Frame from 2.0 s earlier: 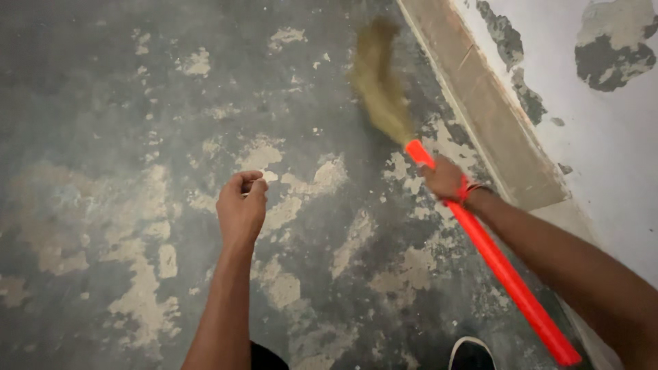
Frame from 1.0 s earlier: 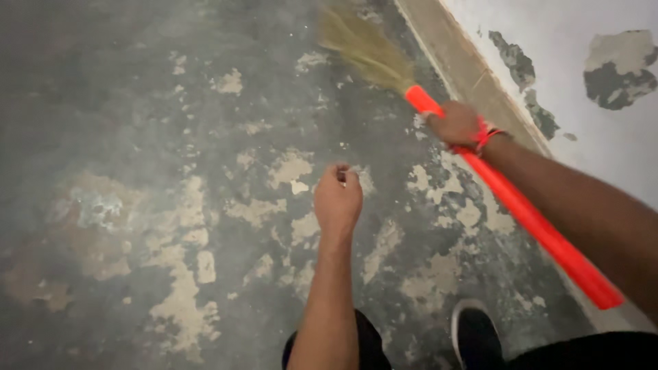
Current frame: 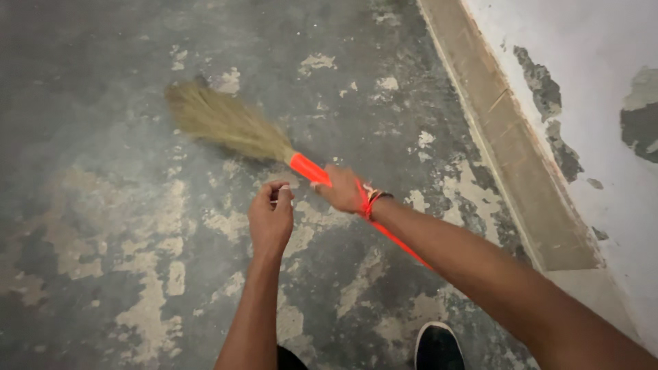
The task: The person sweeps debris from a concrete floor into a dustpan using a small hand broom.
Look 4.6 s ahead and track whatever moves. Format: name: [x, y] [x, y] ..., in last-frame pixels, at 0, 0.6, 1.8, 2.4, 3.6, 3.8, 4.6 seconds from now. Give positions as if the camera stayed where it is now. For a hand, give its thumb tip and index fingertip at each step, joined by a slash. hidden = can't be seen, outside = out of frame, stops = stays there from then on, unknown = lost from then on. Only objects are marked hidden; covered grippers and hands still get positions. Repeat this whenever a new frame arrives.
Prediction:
grass broom with orange handle: [304, 165] [423, 152] [247, 271] [208, 172] [131, 229] [117, 283] [101, 249]
left hand: [285, 188]/[286, 184] [269, 197]/[270, 194] [107, 330]/[112, 326] outside outside outside outside
right hand: [316, 189]/[330, 181] [423, 160]/[429, 179] [264, 266]/[265, 245] [221, 184]/[236, 166] [143, 240]/[165, 216] [138, 283]/[146, 255] [113, 257]/[142, 239]

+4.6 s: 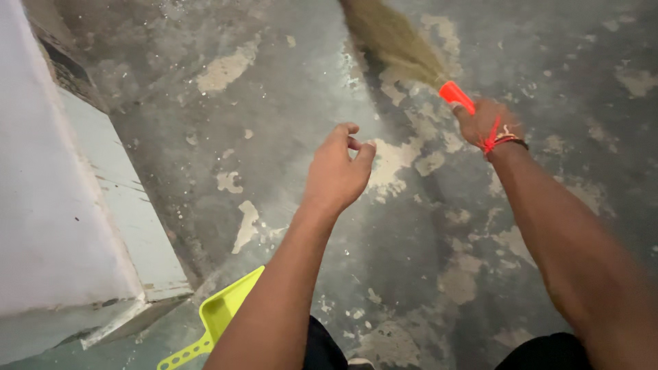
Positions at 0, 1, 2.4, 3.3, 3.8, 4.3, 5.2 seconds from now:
grass broom with orange handle: [453, 95] [418, 148] [372, 121] [354, 153] [382, 103] [359, 98] [409, 72]
left hand: [370, 145]/[353, 127] [411, 85]/[400, 65] [232, 138]/[226, 132] [305, 111]/[284, 86] [278, 113]/[266, 99] [259, 124]/[258, 127] [272, 127]/[273, 140]
right hand: [457, 108]/[471, 118] [418, 154]/[424, 146] [385, 132]/[402, 133] [367, 162]/[382, 148] [392, 113]/[405, 109] [374, 112]/[390, 110] [415, 86]/[435, 87]

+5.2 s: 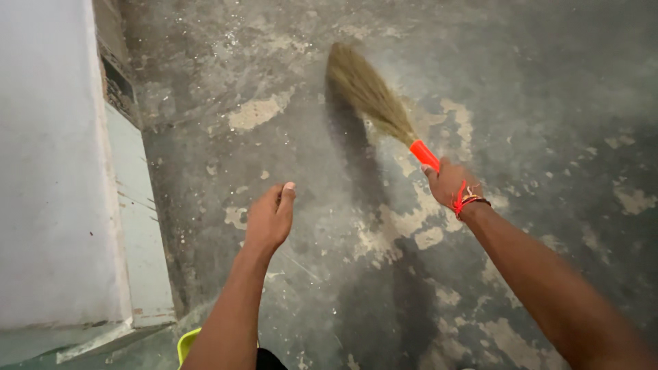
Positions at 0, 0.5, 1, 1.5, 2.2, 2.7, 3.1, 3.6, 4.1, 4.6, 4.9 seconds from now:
grass broom with orange handle: [423, 153] [324, 205] [384, 154] [423, 140] [419, 163] [432, 133] [342, 172] [437, 151] [401, 153] [440, 173] [506, 141]
left hand: [290, 185]/[288, 195] [292, 180]/[291, 194] [295, 169]/[292, 174] [281, 161]/[264, 152] [312, 132]/[278, 122] [306, 123]/[280, 115] [332, 112]/[312, 114] [331, 122]/[314, 117] [360, 126]/[346, 114] [398, 130]/[382, 118] [399, 128]/[386, 118]
right hand: [426, 167]/[444, 170] [340, 213]/[352, 204] [393, 166]/[404, 164] [435, 159]/[440, 153] [430, 177]/[436, 180] [443, 146]/[452, 144] [354, 178]/[358, 167] [441, 163]/[452, 166] [418, 168]/[429, 161] [448, 183]/[460, 181] [507, 149]/[519, 165]

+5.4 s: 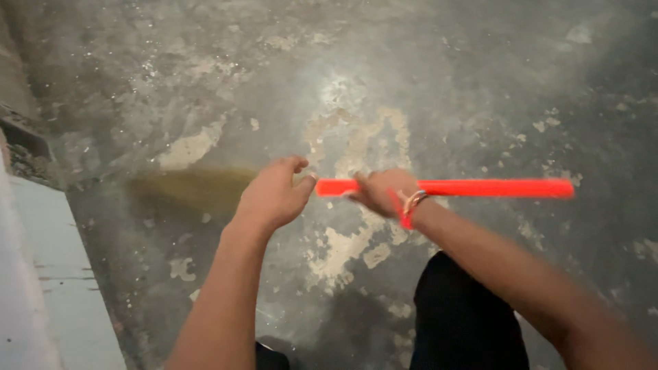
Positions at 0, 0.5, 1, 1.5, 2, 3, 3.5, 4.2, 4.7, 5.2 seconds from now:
grass broom with orange handle: [330, 188] [392, 170] [455, 155] [403, 197] [467, 184] [441, 204] [518, 207] [357, 190] [388, 182] [375, 138]
left hand: [311, 178]/[302, 162] [308, 172]/[297, 158] [313, 169]/[302, 157] [320, 171]/[307, 157] [325, 172]/[312, 158] [349, 171]/[338, 153] [328, 169]/[319, 153] [332, 169]/[321, 153] [327, 161]/[316, 153] [254, 186]/[243, 179]
right hand: [351, 199]/[364, 188] [402, 179]/[415, 178] [460, 167]/[472, 179] [418, 204]/[431, 196] [477, 194]/[485, 198] [459, 211]/[470, 203] [533, 223]/[550, 228] [378, 195]/[391, 186] [396, 190]/[408, 183] [385, 156]/[396, 152]

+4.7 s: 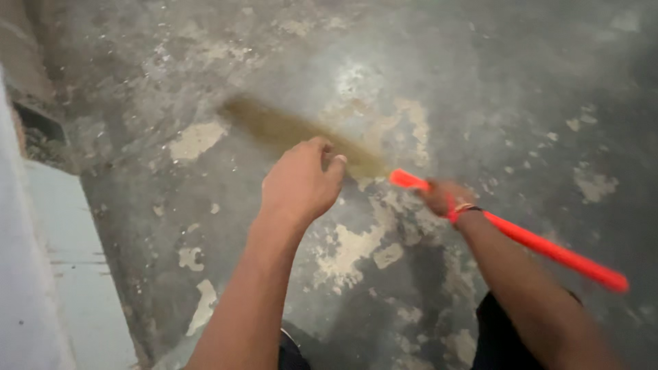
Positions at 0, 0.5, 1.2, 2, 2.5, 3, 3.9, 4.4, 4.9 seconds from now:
grass broom with orange handle: [403, 179] [392, 132] [310, 169] [294, 50] [222, 128] [286, 96] [258, 60] [249, 111] [293, 41]
left hand: [339, 160]/[327, 150] [259, 185]/[249, 176] [228, 185]/[220, 179] [195, 111]/[181, 104] [178, 98]/[169, 90] [177, 109]/[171, 104] [177, 99]/[172, 97] [169, 101]/[165, 98] [143, 107]/[139, 104]
right hand: [412, 188]/[425, 181] [402, 152]/[414, 149] [328, 184]/[333, 173] [308, 70]/[324, 64] [242, 131]/[243, 119] [296, 106]/[308, 104] [265, 82]/[277, 68] [259, 125]/[261, 112] [294, 56]/[309, 63]

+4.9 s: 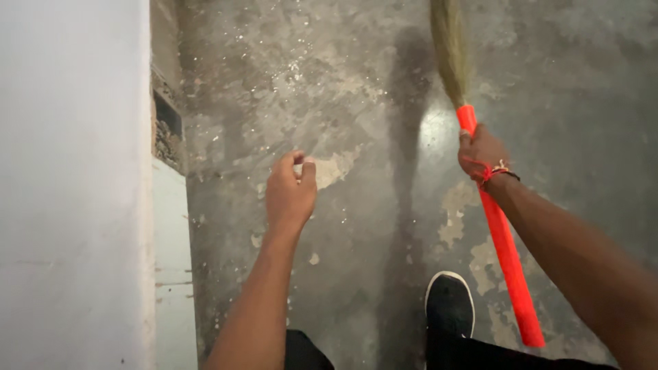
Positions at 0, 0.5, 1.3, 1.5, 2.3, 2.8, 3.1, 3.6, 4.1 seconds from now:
grass broom with orange handle: [467, 118] [393, 201] [351, 153] [341, 162] [363, 146] [376, 120] [362, 118] [370, 155] [349, 139]
left hand: [309, 161]/[301, 152] [299, 166]/[292, 161] [290, 161]/[284, 155] [280, 161]/[275, 156] [298, 155]/[295, 152] [287, 163]/[282, 160] [269, 168]/[263, 168] [242, 202]/[236, 202] [185, 248]/[179, 245]
right hand: [464, 135]/[473, 143] [406, 210]/[412, 195] [364, 165]/[374, 152] [350, 178]/[359, 166] [380, 154]/[394, 137] [391, 133]/[409, 118] [373, 130]/[392, 117] [392, 159]/[401, 138] [370, 147]/[381, 124]

